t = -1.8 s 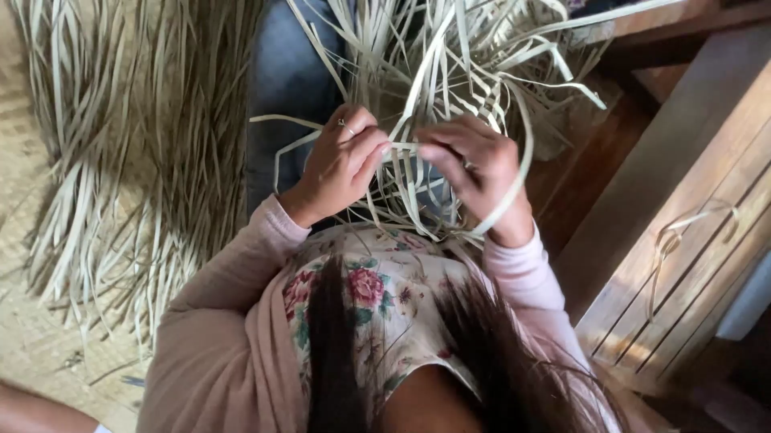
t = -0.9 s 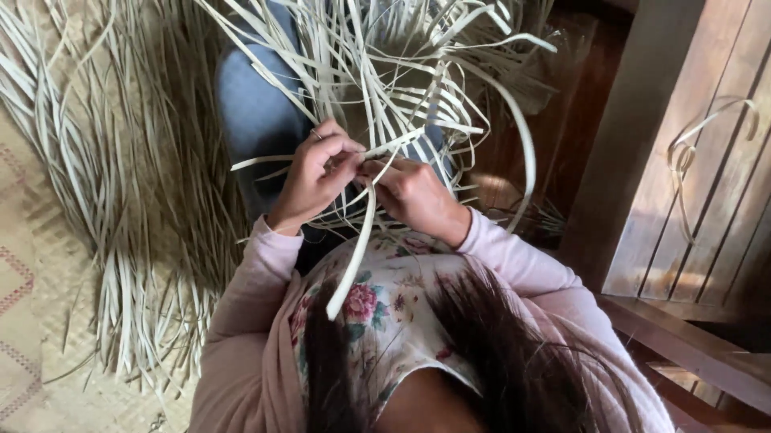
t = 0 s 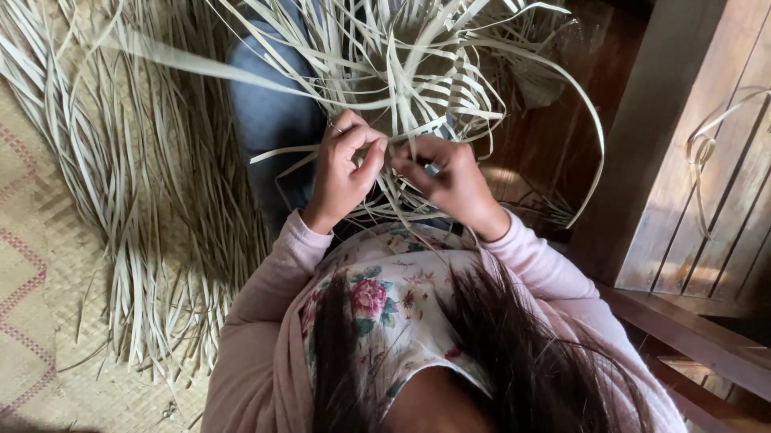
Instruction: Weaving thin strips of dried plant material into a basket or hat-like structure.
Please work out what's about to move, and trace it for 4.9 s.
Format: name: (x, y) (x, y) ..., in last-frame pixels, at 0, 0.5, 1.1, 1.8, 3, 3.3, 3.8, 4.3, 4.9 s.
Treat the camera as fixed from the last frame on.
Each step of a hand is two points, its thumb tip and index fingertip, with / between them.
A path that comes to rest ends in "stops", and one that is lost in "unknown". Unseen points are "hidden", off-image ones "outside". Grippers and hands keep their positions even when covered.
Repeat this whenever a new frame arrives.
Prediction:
partly woven straw basket with loose strips: (388, 84) (397, 81) (396, 80) (406, 75) (410, 79) (405, 81) (404, 81) (405, 76) (400, 80)
left hand: (383, 142)/(386, 147) (401, 155)/(388, 159) (384, 140)/(379, 151) (395, 142)/(388, 153) (401, 146)/(390, 159) (402, 144)/(390, 156) (405, 150)/(391, 161) (399, 129)/(388, 143) (400, 139)/(384, 154)
right hand: (394, 161)/(397, 166) (429, 127)/(432, 124) (393, 175)/(394, 176) (397, 168)/(403, 172) (445, 132)/(455, 138) (407, 170)/(415, 173) (455, 131)/(448, 135) (409, 148)/(424, 164) (408, 171)/(416, 180)

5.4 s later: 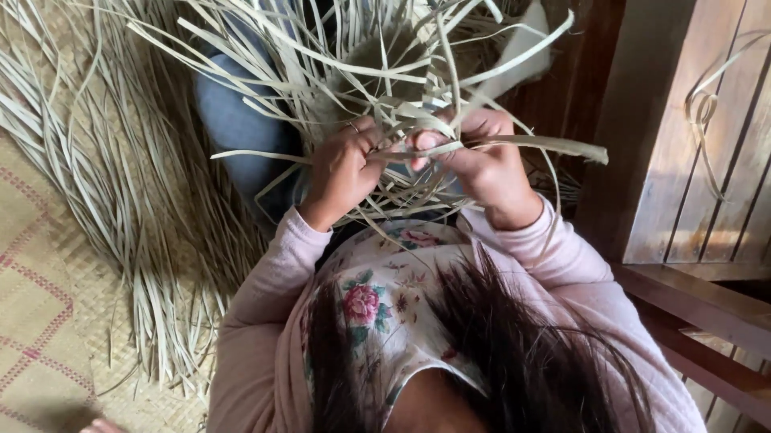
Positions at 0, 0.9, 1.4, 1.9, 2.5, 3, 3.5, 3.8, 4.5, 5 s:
left hand: (389, 152)/(377, 157) (394, 147)/(386, 148) (382, 136)/(369, 158) (388, 133)/(378, 146) (398, 136)/(378, 159) (396, 138)/(390, 120) (378, 123)/(364, 149) (380, 118)/(370, 127) (389, 123)/(382, 127) (396, 143)/(393, 143)
right hand: (413, 144)/(418, 148) (391, 133)/(392, 124) (389, 168)/(397, 171) (400, 157)/(417, 168) (417, 134)/(416, 136) (410, 136)/(402, 119) (399, 153)/(408, 145) (385, 177)/(399, 161) (399, 166)/(403, 152) (403, 134)/(400, 141)

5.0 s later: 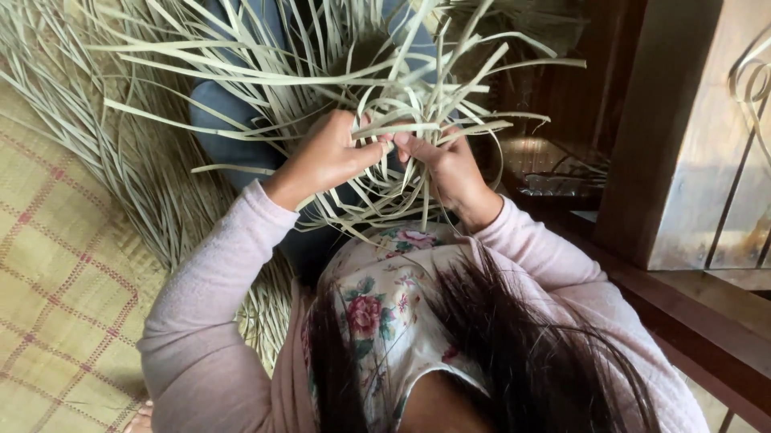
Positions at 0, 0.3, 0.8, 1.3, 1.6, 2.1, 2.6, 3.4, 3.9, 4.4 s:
partly woven straw basket with loose strips: (359, 79) (346, 80) (343, 97) (344, 103) (348, 91) (360, 78) (346, 77) (343, 80) (347, 81) (352, 87)
left hand: (388, 142)/(387, 142) (385, 125)/(378, 138) outside outside/(231, 12) outside (420, 116)/(414, 97) (343, 136)/(349, 115) (402, 157)/(399, 130) (376, 140)/(363, 140) (353, 159)/(341, 159)
right hand: (393, 133)/(391, 140) (447, 152)/(439, 130) (414, 204)/(400, 171) (663, 279)/(559, 262) (436, 192)/(431, 180) (396, 182)/(423, 162) (387, 172)/(413, 141) (406, 171)/(405, 131) (404, 167)/(401, 128) (380, 129)/(379, 130)

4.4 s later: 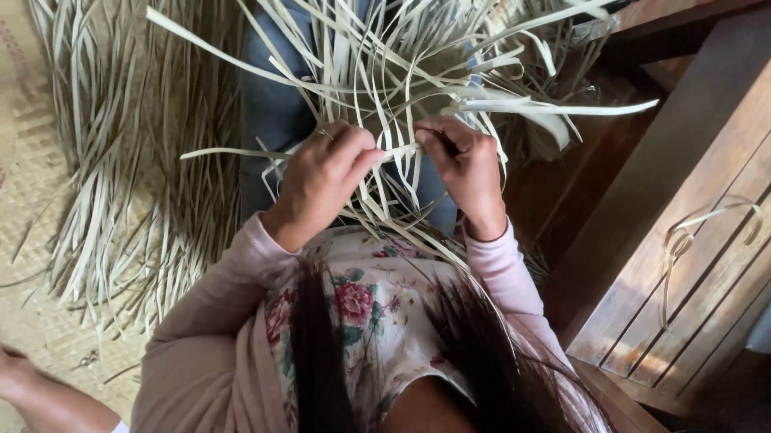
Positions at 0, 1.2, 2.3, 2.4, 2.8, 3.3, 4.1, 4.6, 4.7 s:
partly woven straw basket with loose strips: (416, 84) (402, 90) (418, 62) (415, 63) (414, 69) (413, 73) (421, 72) stops
left hand: (378, 147)/(368, 142) (373, 141)/(375, 151) (398, 132)/(392, 126) (392, 132)/(390, 126) (398, 146)/(401, 150) (372, 136)/(383, 137) (391, 145)/(397, 155) (387, 137)/(389, 144) (391, 144)/(392, 151)
right hand: (422, 134)/(419, 135) (405, 149)/(397, 146) (402, 130)/(451, 106) (396, 133)/(446, 114) (405, 125)/(406, 124) (394, 174)/(389, 167) (427, 152)/(413, 160) (423, 125)/(426, 120) (418, 120)/(419, 126)

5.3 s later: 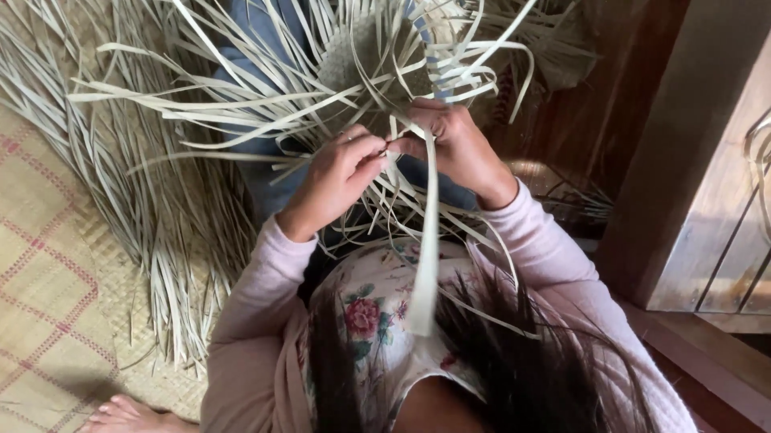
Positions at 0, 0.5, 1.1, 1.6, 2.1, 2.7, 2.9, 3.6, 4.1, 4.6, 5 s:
left hand: (383, 159)/(387, 156) (276, 172)/(286, 176) (363, 152)/(372, 155) (383, 152)/(382, 140) (391, 156)/(393, 152) (391, 144)/(390, 149) (393, 143)/(392, 148) (396, 141)/(382, 132) (391, 145)/(391, 146) (401, 148)/(405, 136) (381, 124)/(386, 137)
right hand: (390, 146)/(399, 141) (387, 146)/(401, 147) (380, 156)/(408, 155) (384, 141)/(399, 142) (383, 128)/(389, 123) (397, 178)/(394, 171) (429, 143)/(428, 141) (413, 158)/(408, 158) (424, 138)/(417, 138) (398, 121)/(397, 111) (406, 149)/(417, 154)

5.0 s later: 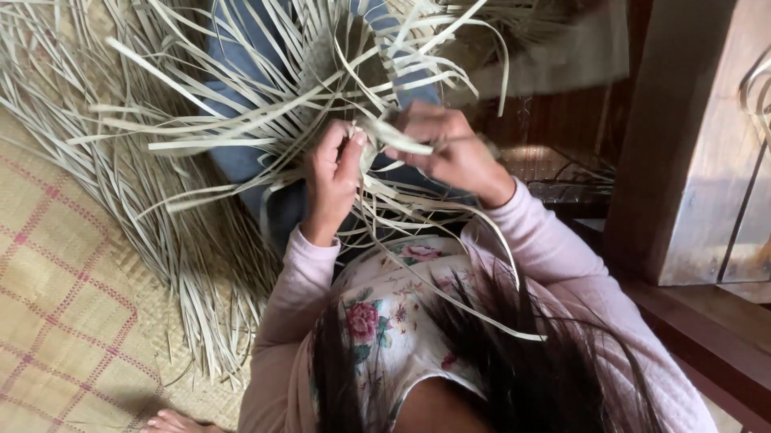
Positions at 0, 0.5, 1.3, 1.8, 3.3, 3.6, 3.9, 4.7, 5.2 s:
partly woven straw basket with loose strips: (345, 75) (351, 71) (351, 76) (348, 79) (350, 85) (350, 89) (351, 84) stops
left hand: (361, 134)/(368, 146) (370, 133)/(380, 154) (391, 148)/(383, 151) (383, 143)/(379, 153) (394, 158)/(376, 165) (384, 148)/(380, 160) (378, 137)/(382, 154) (399, 142)/(394, 149) (384, 146)/(385, 149)
right hand: (390, 155)/(402, 158) (395, 158)/(407, 157) (396, 153)/(398, 151) (386, 137)/(393, 141) (389, 114)/(396, 131) (394, 143)/(408, 143) (395, 159)/(406, 161) (413, 137)/(418, 147) (412, 135)/(395, 118)

